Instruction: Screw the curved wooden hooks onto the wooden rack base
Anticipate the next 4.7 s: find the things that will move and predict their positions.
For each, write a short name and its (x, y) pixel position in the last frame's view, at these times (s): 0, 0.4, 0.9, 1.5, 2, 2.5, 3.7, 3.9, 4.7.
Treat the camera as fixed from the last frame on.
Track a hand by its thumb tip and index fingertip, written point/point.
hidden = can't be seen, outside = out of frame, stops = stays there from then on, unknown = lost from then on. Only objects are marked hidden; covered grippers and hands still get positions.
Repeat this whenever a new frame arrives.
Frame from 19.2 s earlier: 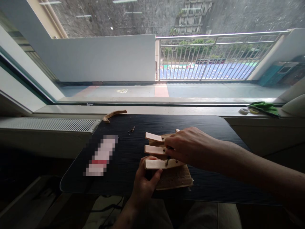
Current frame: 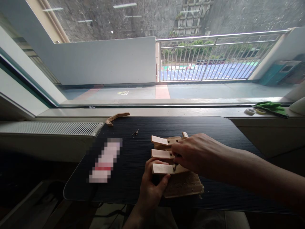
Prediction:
right hand: (179, 156)/(180, 158) (182, 160)/(175, 165) (183, 162)/(176, 165) (183, 162)/(177, 162) (183, 158)/(179, 160) (185, 157)/(183, 161) (184, 159)/(183, 163) (179, 156)/(185, 160) (181, 156)/(186, 160)

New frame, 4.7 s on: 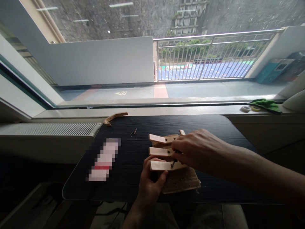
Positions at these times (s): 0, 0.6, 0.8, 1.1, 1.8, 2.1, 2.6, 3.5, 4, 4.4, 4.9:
right hand: (177, 152)/(182, 156) (181, 152)/(184, 157) (181, 155)/(181, 158) (178, 158)/(177, 161) (180, 157)/(173, 161) (181, 152)/(179, 154) (180, 155)/(180, 160) (177, 152)/(179, 155) (178, 158)/(175, 161) (174, 155)/(174, 155) (173, 155)/(176, 157)

